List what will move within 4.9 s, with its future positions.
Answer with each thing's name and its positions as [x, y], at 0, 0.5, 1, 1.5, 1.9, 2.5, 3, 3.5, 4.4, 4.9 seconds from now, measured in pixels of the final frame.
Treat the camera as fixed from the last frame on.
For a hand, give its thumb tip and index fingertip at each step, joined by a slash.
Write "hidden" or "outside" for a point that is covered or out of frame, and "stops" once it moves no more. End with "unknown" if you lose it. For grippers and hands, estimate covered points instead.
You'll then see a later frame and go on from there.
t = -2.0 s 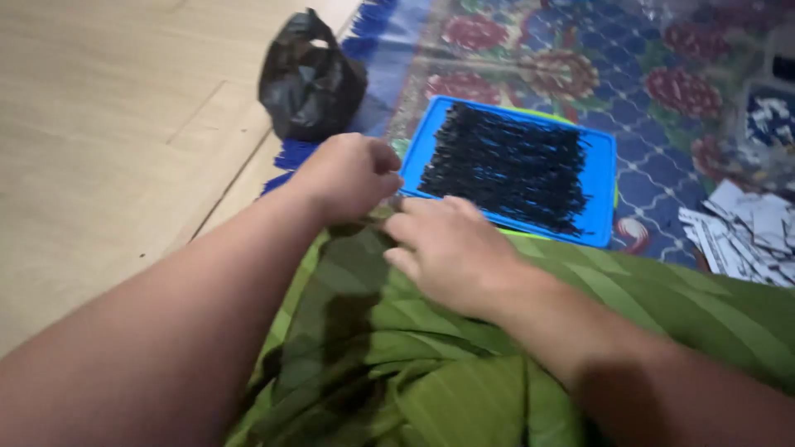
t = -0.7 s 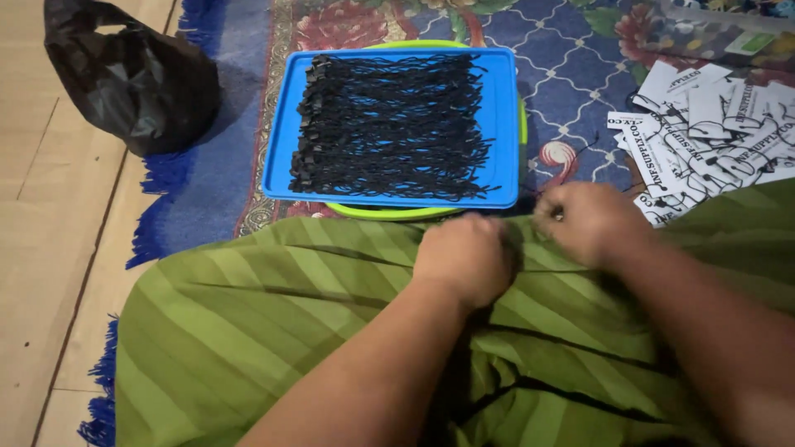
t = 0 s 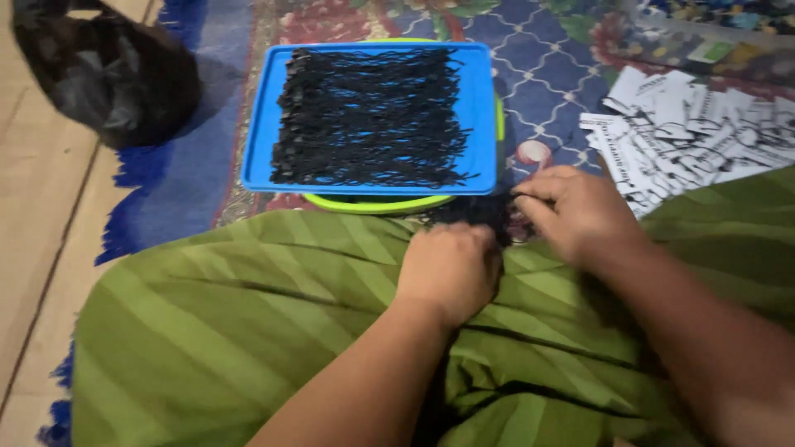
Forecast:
tangled bunch of black tag strings: [487, 214] [510, 212] [518, 218] [509, 212] [496, 211] [477, 208] stops
black tag string: hidden hidden [516, 202] [517, 190] [484, 223] [398, 148] [362, 113] [353, 111] [356, 112] hidden
left hand: [495, 257]/[483, 255] [487, 227]/[483, 227] [494, 224]/[499, 225] [482, 214]/[483, 212] [480, 226]/[478, 233] [331, 153]/[337, 152] [268, 122]/[267, 114] [247, 110]/[252, 113] [266, 123]/[277, 120] [265, 126]/[269, 124]
right hand: [525, 206]/[516, 194] [540, 197]/[529, 183] [533, 199]/[525, 191] [555, 182]/[551, 177] [491, 244]/[461, 207] [480, 152]/[469, 152] [454, 108]/[450, 104] [452, 106]/[445, 103] [438, 114]/[438, 110] [479, 99]/[473, 81]

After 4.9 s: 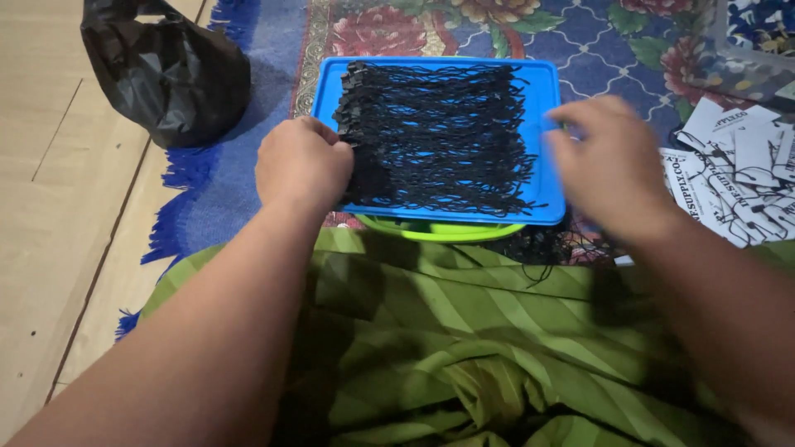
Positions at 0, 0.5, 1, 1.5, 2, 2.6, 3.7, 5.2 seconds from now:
tangled bunch of black tag strings: [537, 247] [572, 258] [562, 262] [556, 261] [549, 259] [542, 256] [525, 252] [525, 252]
black tag string: hidden hidden hidden [581, 266] [562, 296] [610, 256] [533, 232] [415, 150]
left hand: [333, 154]/[335, 150] [568, 269]/[559, 272] [567, 305]/[565, 285] [527, 304]/[532, 304] [575, 326]/[575, 271] [559, 315]/[540, 298] [466, 267]/[468, 260] [324, 149]/[329, 151]
right hand: [555, 141]/[550, 123] [581, 280]/[573, 268] [598, 277]/[580, 267] [635, 246]/[615, 232] [580, 298]/[563, 293] [693, 212]/[688, 216] [610, 221]/[592, 214] [513, 158]/[501, 153]

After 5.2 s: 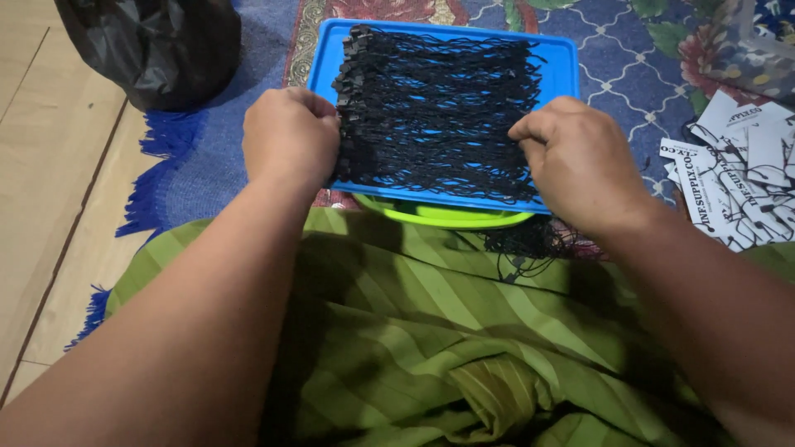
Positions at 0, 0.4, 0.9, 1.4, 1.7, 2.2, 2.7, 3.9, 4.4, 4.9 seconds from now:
tangled bunch of black tag strings: [528, 242] [528, 242] [548, 240] [557, 251] [552, 249] [541, 248] [546, 250] [538, 246] stops
black tag string: hidden hidden hidden hidden hidden hidden [572, 301] [597, 221] [500, 157] [448, 108]
left hand: [324, 122]/[329, 125] [408, 151]/[411, 150] [568, 311]/[570, 280] [578, 307]/[563, 324] [563, 307]/[553, 302] [564, 307]/[559, 312] [556, 301]/[555, 283] [494, 231]/[495, 222] [393, 145]/[394, 143] [336, 105]/[346, 104]
right hand: [531, 142]/[518, 136] [624, 185]/[626, 183] [572, 305]/[568, 297] [633, 274]/[619, 277] [619, 316]/[606, 279] [597, 332]/[575, 291] [601, 307]/[594, 338] [717, 209]/[699, 196] [618, 170]/[605, 162] [555, 130]/[544, 123]

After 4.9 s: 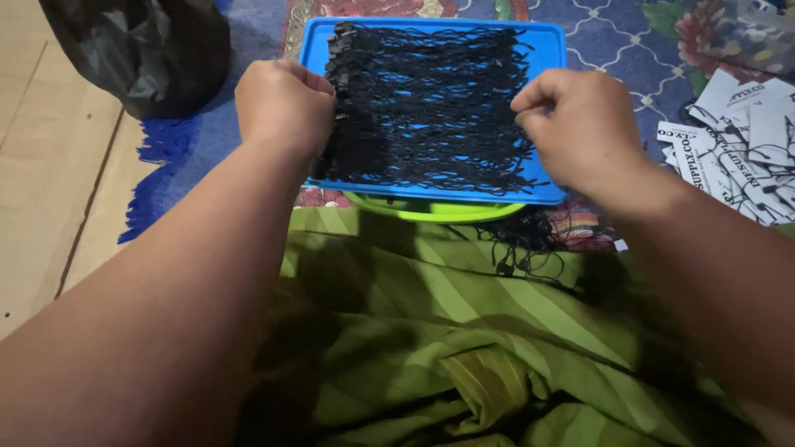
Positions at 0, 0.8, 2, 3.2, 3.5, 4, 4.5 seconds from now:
black tag string: hidden hidden hidden hidden [563, 270] [533, 219] [446, 123]
left hand: [313, 104]/[324, 103] [488, 208]/[500, 209] [537, 272]/[534, 268] [549, 295]/[558, 294] [532, 278]/[542, 271] [431, 211]/[434, 200] [327, 121]/[336, 115]
right hand: [533, 119]/[522, 112] [578, 271]/[559, 254] [595, 284]/[576, 255] [571, 307]/[565, 301] [595, 288]/[587, 286] [642, 242]/[634, 237] [562, 150]/[559, 135]

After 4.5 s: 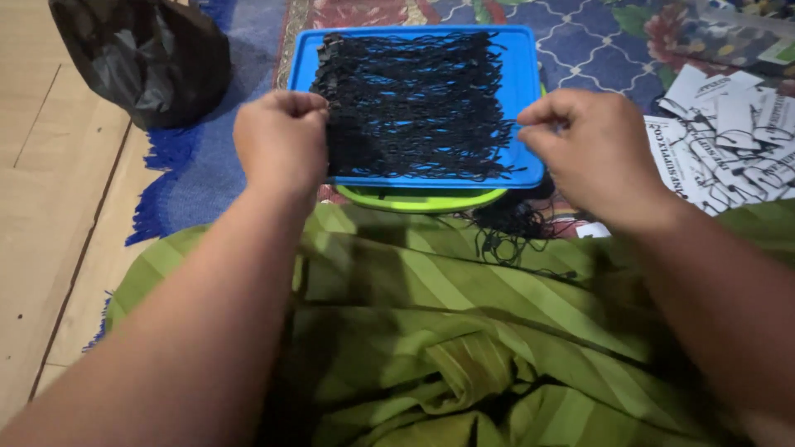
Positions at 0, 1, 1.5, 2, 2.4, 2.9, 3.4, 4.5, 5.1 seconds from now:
tangled bunch of black tag strings: [509, 225] [509, 225] [524, 231] [538, 228] [529, 230] [516, 219] [528, 233] [519, 229] [519, 229]
black tag string: hidden hidden hidden hidden hidden hidden [563, 229] [522, 181] [416, 83]
left hand: [314, 118]/[323, 113] [337, 122]/[341, 119] [532, 264]/[523, 213] [542, 270]/[524, 217] [518, 265]/[521, 265] [547, 280]/[552, 279] [510, 261]/[510, 267] [429, 192]/[429, 181] [309, 87]/[320, 88]
right hand: [528, 137]/[526, 124] [568, 151]/[573, 137] [541, 250]/[531, 240] [590, 222]/[578, 219] [585, 225]/[576, 212] [563, 256]/[546, 244] [615, 211]/[605, 220] [618, 188]/[618, 188] [515, 93]/[513, 87]

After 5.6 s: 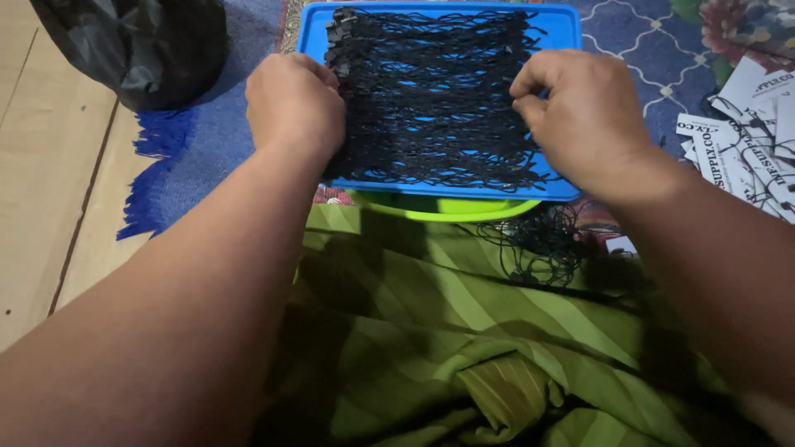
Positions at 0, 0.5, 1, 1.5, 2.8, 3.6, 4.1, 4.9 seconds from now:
tangled bunch of black tag strings: [540, 240] [540, 240] [549, 236] [577, 245] [566, 246] [583, 292] [580, 297] [562, 264]
black tag string: hidden hidden hidden hidden hidden hidden [575, 273] [531, 169]
left hand: [319, 93]/[331, 95] [393, 101]/[395, 100] [576, 291]/[557, 249] [590, 288]/[594, 291] [597, 302]/[597, 302] [613, 332]/[619, 277] [577, 294]/[564, 295] [415, 175]/[418, 163]
right hand: [529, 104]/[520, 96] [640, 169]/[634, 154] [580, 260]/[577, 259] [664, 242]/[654, 260] [633, 289]/[616, 291] [606, 283]/[604, 301] [596, 253]/[577, 251] [648, 182]/[645, 174]

